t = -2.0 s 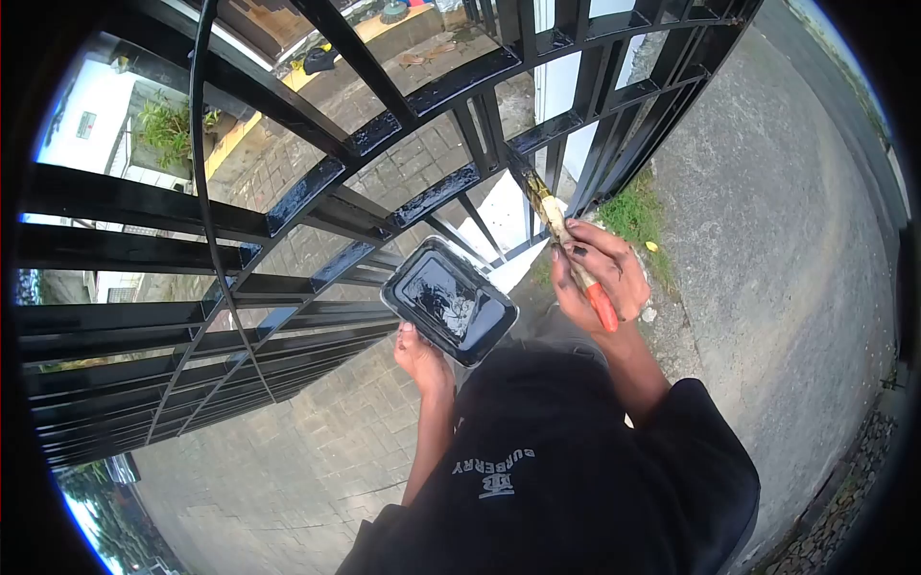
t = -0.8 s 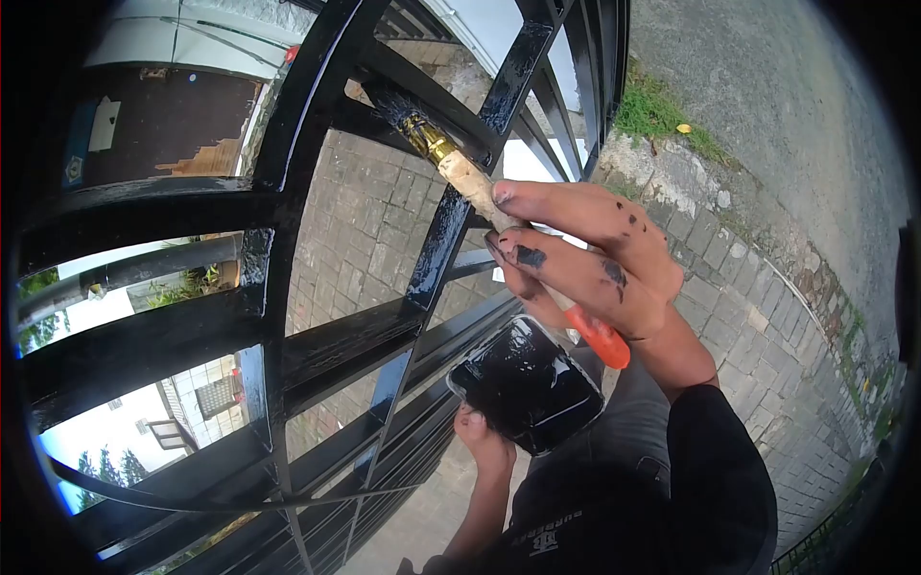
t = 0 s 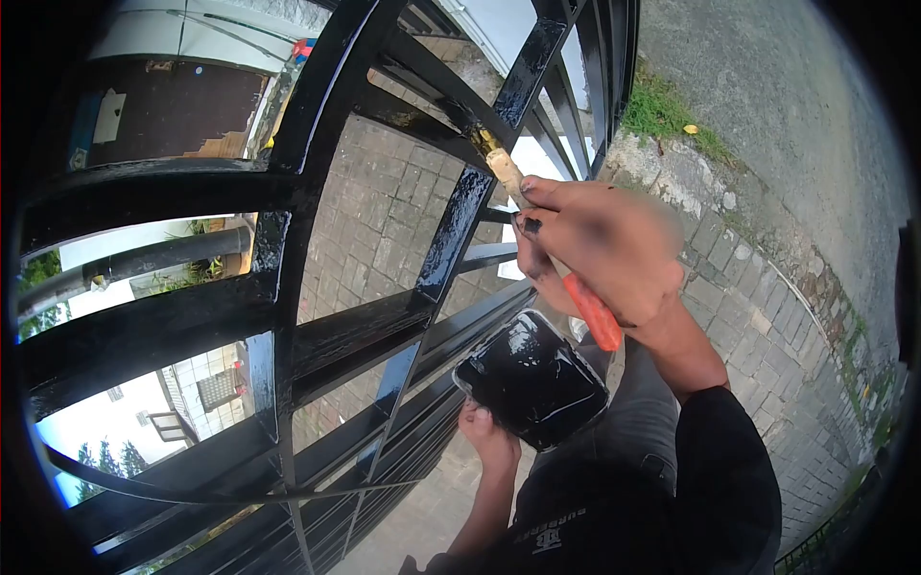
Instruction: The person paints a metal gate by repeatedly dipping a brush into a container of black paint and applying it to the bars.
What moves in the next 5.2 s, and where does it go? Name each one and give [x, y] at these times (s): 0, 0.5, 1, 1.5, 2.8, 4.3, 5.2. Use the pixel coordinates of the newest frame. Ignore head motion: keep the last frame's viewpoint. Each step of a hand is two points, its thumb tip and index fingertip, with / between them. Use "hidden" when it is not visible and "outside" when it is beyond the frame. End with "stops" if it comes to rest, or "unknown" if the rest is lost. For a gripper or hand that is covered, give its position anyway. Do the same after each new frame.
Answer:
paintbrush with orange-tipped handle: [530, 204] [517, 186] [488, 190] [505, 207] [541, 205] [548, 163] [548, 148]
rectangular plastic container of black paint: [531, 379] [528, 378] [529, 382] [521, 382] [532, 377] [543, 373] [559, 360]
left hand: [483, 407]/[490, 378] [479, 407]/[486, 375] [477, 404]/[487, 371] [469, 406]/[480, 373] [482, 405]/[489, 373] [492, 405]/[500, 370] [509, 399]/[513, 357]
right hand: [534, 231]/[545, 219] [529, 223]/[541, 205] [492, 217]/[513, 213] [514, 241]/[511, 226] [541, 224]/[546, 213] [550, 182]/[546, 157] [551, 168]/[539, 142]

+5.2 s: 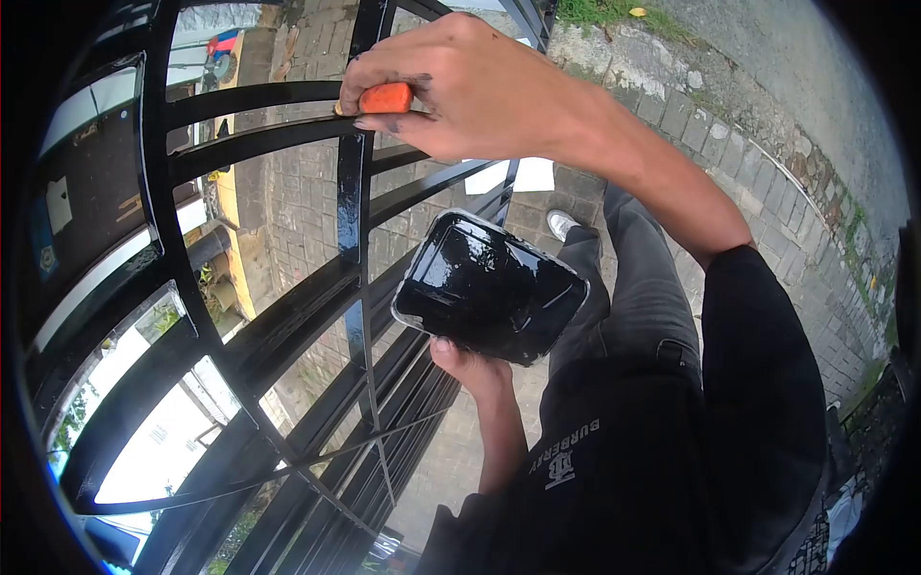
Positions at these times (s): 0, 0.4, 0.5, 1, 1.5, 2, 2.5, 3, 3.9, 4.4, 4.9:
paintbrush with orange-tipped handle: [367, 102] [404, 153] [395, 154] [367, 153] [268, 215] [721, 224] [751, 333] [297, 353] [319, 216] [371, 152] [292, 184]
rectangular plastic container of black paint: [491, 287] [493, 285] [493, 285] [463, 314] [460, 319] [452, 325] [475, 347] [454, 373] [449, 369] [476, 344] [487, 350]
left hand: [439, 340]/[449, 292] [440, 337]/[447, 292] [441, 335]/[450, 292] [417, 362]/[426, 315] [412, 366]/[424, 319] [401, 362]/[418, 328] [422, 367]/[440, 345] [419, 394]/[431, 375] [412, 407]/[422, 375] [436, 405]/[442, 361] [457, 412]/[468, 374]
right hand: [377, 119]/[355, 101] [419, 161]/[399, 154] [414, 164]/[395, 158] [370, 167]/[350, 157] [284, 219]/[257, 227] [724, 236]/[737, 227] [753, 338]/[763, 329] [312, 352]/[292, 360] [326, 221]/[308, 220] [383, 164]/[361, 154] [318, 190]/[278, 202]

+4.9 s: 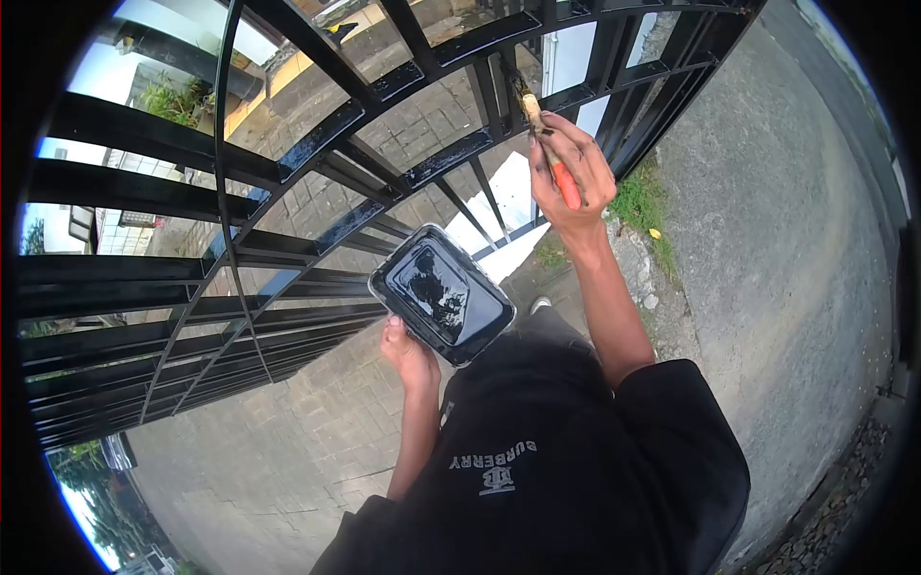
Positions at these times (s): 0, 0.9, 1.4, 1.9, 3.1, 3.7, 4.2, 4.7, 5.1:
paintbrush with orange-tipped handle: [543, 137] [515, 149] [549, 139] [555, 115] [555, 135] [585, 188] [606, 233] [556, 368] [607, 423]
rectangular plastic container of black paint: [442, 295] [422, 294] [420, 299] [437, 292] [451, 288] [437, 294] [401, 331] [355, 384] [350, 415]
left hand: [391, 316]/[409, 304] [372, 314]/[388, 299] [370, 317]/[387, 298] [396, 304]/[403, 279] [416, 297]/[415, 275] [387, 320]/[400, 294] [359, 362]/[371, 331] [317, 405]/[331, 378] [312, 441]/[330, 408]
right hand: [536, 145]/[543, 136] [514, 157]/[519, 149] [545, 148]/[551, 137] [554, 131]/[559, 121] [553, 149]/[557, 136] [585, 191]/[591, 185] [619, 225]/[616, 230] [572, 367]/[578, 357] [609, 425]/[611, 418]

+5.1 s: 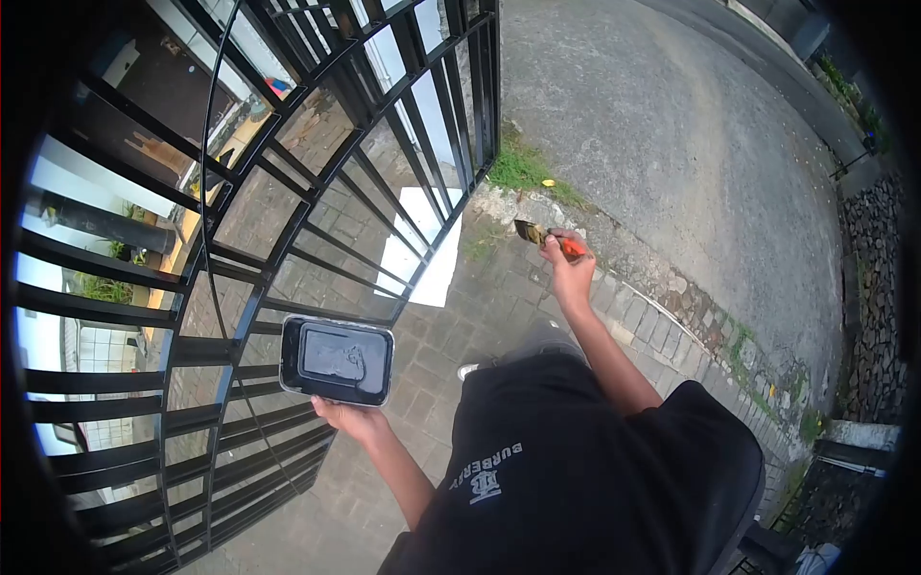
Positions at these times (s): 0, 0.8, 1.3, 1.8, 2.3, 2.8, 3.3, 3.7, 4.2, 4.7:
paintbrush with orange-tipped handle: [550, 240] [742, 243] [731, 233] [636, 154] [531, 76] [492, 75] [492, 88] [488, 79] [480, 76] [484, 86]
rectangular plastic container of black paint: [337, 359] [521, 354] [569, 281] [511, 195] [451, 146] [432, 121] [437, 115] [443, 121] [462, 117] [457, 122]
left hand: [309, 397]/[320, 370] [506, 408]/[489, 378] [543, 322]/[546, 312] [483, 230]/[484, 226] [426, 176]/[420, 173] [413, 143]/[402, 159] [419, 131]/[405, 146] [420, 135]/[411, 148] [432, 130]/[425, 139] [433, 136]/[427, 143]
right hand: [551, 237]/[551, 236] [740, 257]/[748, 247] [736, 236]/[737, 232] [649, 149]/[647, 145] [541, 66]/[544, 59] [491, 78]/[496, 61] [482, 90]/[492, 78] [483, 77]/[494, 66] [477, 81]/[479, 71] [481, 95]/[481, 86]

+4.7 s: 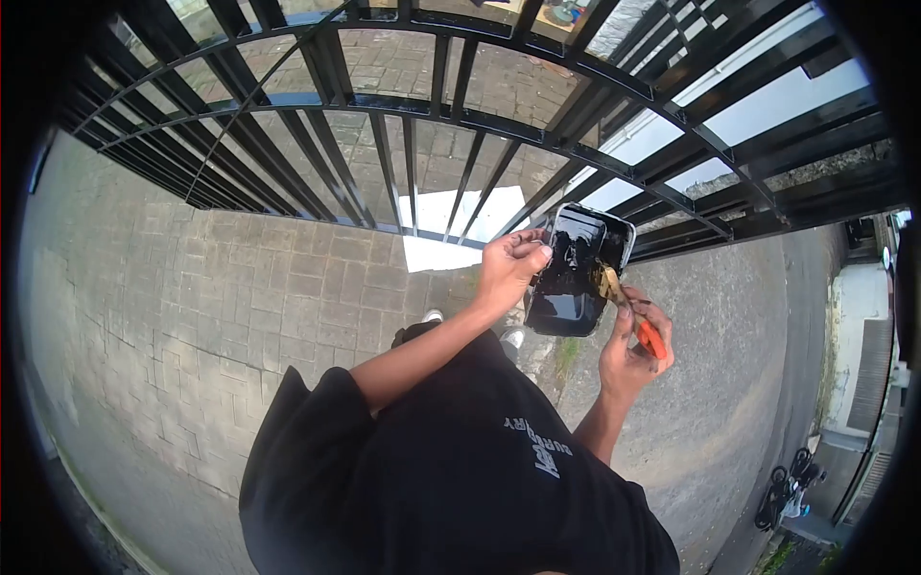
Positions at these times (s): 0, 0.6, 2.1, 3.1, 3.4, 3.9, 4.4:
paintbrush with orange-tipped handle: [627, 306] [629, 302] outside outside outside outside [610, 437]
rectangular plastic container of black paint: [578, 270] [571, 273] [488, 564] [468, 572] [471, 568] [499, 523] [543, 382]
left hand: [550, 249]/[543, 237] [550, 255]/[545, 243] [475, 553]/[481, 540] [460, 569]/[464, 551] [460, 563]/[466, 543] [479, 512]/[484, 497] [510, 350]/[516, 338]
right hand: [615, 305]/[627, 304] [629, 295]/[635, 296] outside outside outside outside [647, 451]/[646, 440]

